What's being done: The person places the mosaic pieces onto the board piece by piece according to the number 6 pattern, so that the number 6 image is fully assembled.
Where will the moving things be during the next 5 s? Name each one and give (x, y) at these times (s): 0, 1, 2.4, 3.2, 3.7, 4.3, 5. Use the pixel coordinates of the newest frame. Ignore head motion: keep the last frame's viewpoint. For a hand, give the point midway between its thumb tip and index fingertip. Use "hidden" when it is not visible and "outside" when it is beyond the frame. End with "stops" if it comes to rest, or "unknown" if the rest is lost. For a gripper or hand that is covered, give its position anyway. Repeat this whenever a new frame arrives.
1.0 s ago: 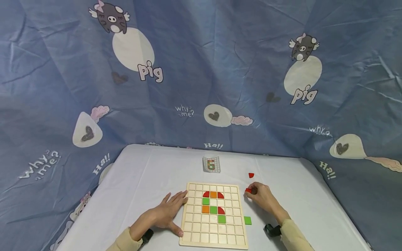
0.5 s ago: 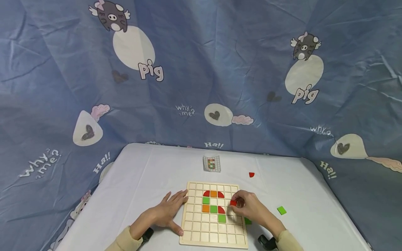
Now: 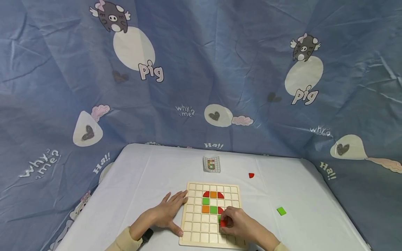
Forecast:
green square tile: (281, 211) (281, 211) hidden (281, 209) (261, 206) (217, 225) (214, 228)
right hand: (217, 225) (217, 227) (265, 208) (278, 211) (257, 208) (213, 226) (209, 229)

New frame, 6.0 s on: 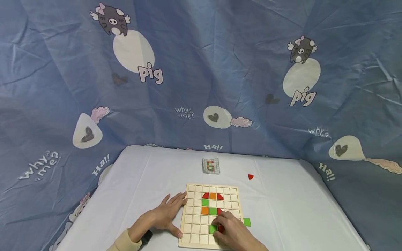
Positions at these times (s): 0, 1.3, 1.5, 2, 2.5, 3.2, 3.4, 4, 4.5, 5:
red quarter-circle tile: (251, 176) (251, 176) (251, 176) (250, 177) (248, 180) (248, 181) (248, 182) (234, 193) (213, 216) (204, 229)
right hand: (209, 229) (250, 187) (250, 180) (247, 177) (244, 181) (244, 182) (243, 183) (228, 194) (208, 217) (199, 230)

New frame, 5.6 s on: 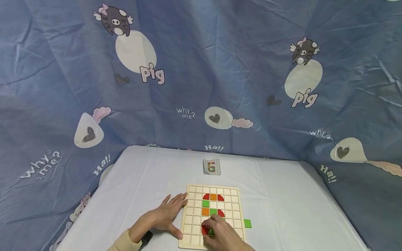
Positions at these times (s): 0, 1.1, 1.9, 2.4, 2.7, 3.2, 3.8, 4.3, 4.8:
right hand: (199, 231) (199, 232) (200, 230) (200, 231) (200, 230) (201, 230) (199, 229) (204, 221) (236, 213)

